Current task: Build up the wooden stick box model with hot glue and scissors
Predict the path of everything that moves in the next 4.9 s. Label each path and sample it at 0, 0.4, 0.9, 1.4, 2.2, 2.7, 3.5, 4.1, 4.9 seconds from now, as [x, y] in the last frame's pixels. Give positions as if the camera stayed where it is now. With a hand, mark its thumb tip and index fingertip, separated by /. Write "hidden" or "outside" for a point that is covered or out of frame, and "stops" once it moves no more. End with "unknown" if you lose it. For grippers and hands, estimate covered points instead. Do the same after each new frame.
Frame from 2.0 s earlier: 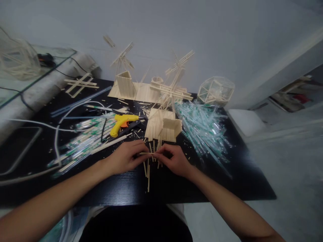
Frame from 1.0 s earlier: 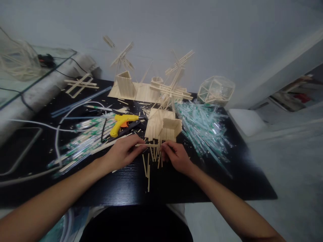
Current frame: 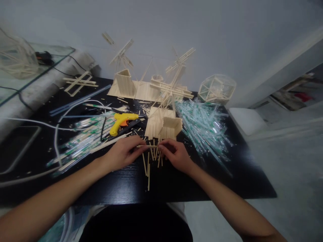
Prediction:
yellow hot glue gun: [121, 120] [121, 120] [121, 120] [121, 120] [121, 120] [121, 120] [121, 120] [121, 120] [108, 108]
short wooden stick: [149, 147] [151, 150] [149, 149] [148, 152] [154, 147] [153, 146] [153, 150] [156, 145] [159, 142]
left hand: [147, 148]/[146, 148] [147, 150]/[149, 149] [147, 151]/[147, 150] [149, 154]/[148, 154] [147, 148]/[145, 150] [149, 148]/[146, 150] [147, 148]/[148, 151] [134, 134]/[137, 136] [107, 115]/[104, 111]
right hand: [157, 146]/[157, 148] [156, 150]/[155, 157] [155, 152]/[157, 152] [153, 155]/[154, 155] [157, 147]/[157, 148] [158, 146]/[159, 152] [154, 153]/[154, 155] [156, 149]/[157, 154] [159, 146]/[157, 142]

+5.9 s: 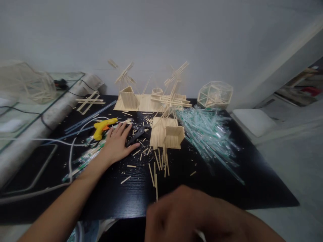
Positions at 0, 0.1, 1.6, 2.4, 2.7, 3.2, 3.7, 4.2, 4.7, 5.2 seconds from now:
black scissors: [136, 136] [136, 136] [151, 144] [152, 146] [152, 147] [151, 147] [151, 147] [147, 144] [149, 144] [153, 147]
left hand: [138, 143]/[132, 125] [138, 144]/[131, 125] [146, 152]/[143, 143] [147, 153]/[143, 148] [147, 154]/[144, 149] [147, 153]/[140, 151] [147, 152]/[138, 152] [146, 150]/[135, 153] [146, 151]/[135, 151] [149, 154]/[141, 147]

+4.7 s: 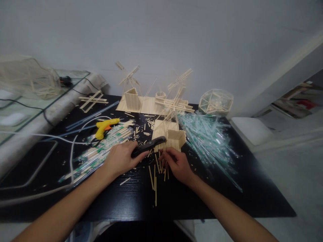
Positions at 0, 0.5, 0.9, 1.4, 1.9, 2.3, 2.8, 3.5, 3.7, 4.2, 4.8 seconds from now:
black scissors: [149, 145] [153, 149] [155, 149] [155, 151] [150, 144] [131, 128] [151, 146] [149, 144] stops
left hand: [147, 152]/[136, 152] [150, 156]/[142, 148] [152, 157]/[143, 146] [153, 158]/[141, 153] [148, 152]/[138, 148] [132, 137]/[127, 139] [146, 150]/[142, 134] [140, 150]/[140, 136] stops
right hand: [162, 152]/[159, 154] [162, 154]/[160, 154] [163, 154]/[163, 159] [161, 156]/[164, 161] [163, 149]/[161, 154] [164, 150]/[162, 154] [161, 155]/[161, 156] [161, 154]/[157, 156] [162, 155]/[156, 155] [162, 156]/[157, 157] [162, 154]/[159, 156]

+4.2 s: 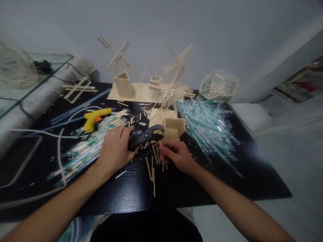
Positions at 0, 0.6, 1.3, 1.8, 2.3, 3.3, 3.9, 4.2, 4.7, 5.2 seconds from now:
black scissors: [145, 136] [144, 134] [138, 132] [144, 136] [133, 126] [144, 136] [131, 129] [130, 129] [124, 130] [124, 131]
short wooden stick: [161, 143] [160, 141] [155, 146] [152, 150] [164, 140] [161, 136] [165, 141] [164, 142] [164, 141] [172, 137]
left hand: [136, 142]/[133, 131] [136, 141]/[134, 128] [143, 143]/[140, 138] [145, 145]/[142, 145] [134, 134]/[130, 134] [137, 142]/[139, 133] [135, 133]/[126, 128] [132, 135]/[120, 131] [128, 135]/[118, 129] [131, 131]/[129, 126]
right hand: [159, 147]/[155, 149] [160, 145]/[156, 147] [154, 153]/[152, 153] [152, 158]/[151, 160] [162, 143]/[161, 140] [164, 143]/[162, 138] [164, 143]/[163, 137] [161, 144]/[164, 139] [164, 141]/[165, 142] [172, 136]/[173, 143]

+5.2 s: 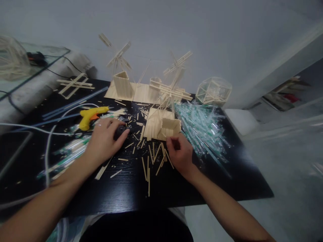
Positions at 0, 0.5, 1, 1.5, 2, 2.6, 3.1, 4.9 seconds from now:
yellow hot glue gun: [90, 115] [90, 115] [90, 115] [90, 115] [89, 114] [95, 117] [86, 99] [108, 119]
black scissors: [121, 130] [117, 137] stops
short wooden stick: [168, 138] [161, 142] [150, 151] [147, 146] stops
short wooden stick: hidden hidden hidden [157, 153] [157, 153] [157, 153] [158, 151] [159, 142]
left hand: [128, 131]/[126, 125] [137, 140]/[140, 134] [142, 154]/[145, 154] [137, 145]/[136, 147] [94, 117]/[80, 122] [101, 118]/[90, 125] [95, 109]/[82, 110] [116, 124]/[114, 135]
right hand: [169, 137]/[169, 143] [169, 144]/[169, 148] [156, 146]/[157, 151] [157, 150]/[158, 147] [156, 163]/[156, 145] [156, 164]/[154, 142] [156, 164]/[157, 142] [157, 157]/[159, 132]

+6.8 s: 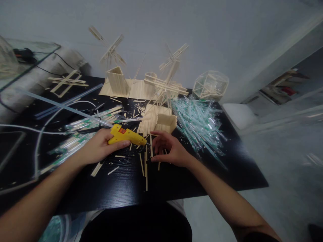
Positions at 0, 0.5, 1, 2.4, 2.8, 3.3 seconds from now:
yellow hot glue gun: [124, 136] [122, 131] [106, 116] [100, 122] stops
short wooden stick: [151, 146] [151, 148] [155, 140] [157, 134] [155, 137] [150, 147]
left hand: [128, 143]/[127, 144] [127, 138]/[111, 147] [114, 121]/[101, 130] [145, 178]/[140, 153] [145, 161]/[142, 142] [146, 161]/[148, 136]
right hand: [152, 163]/[150, 134] [153, 166]/[149, 135] [155, 157]/[156, 127] [153, 150]/[157, 124] [152, 152]/[156, 125] [150, 163]/[149, 134]

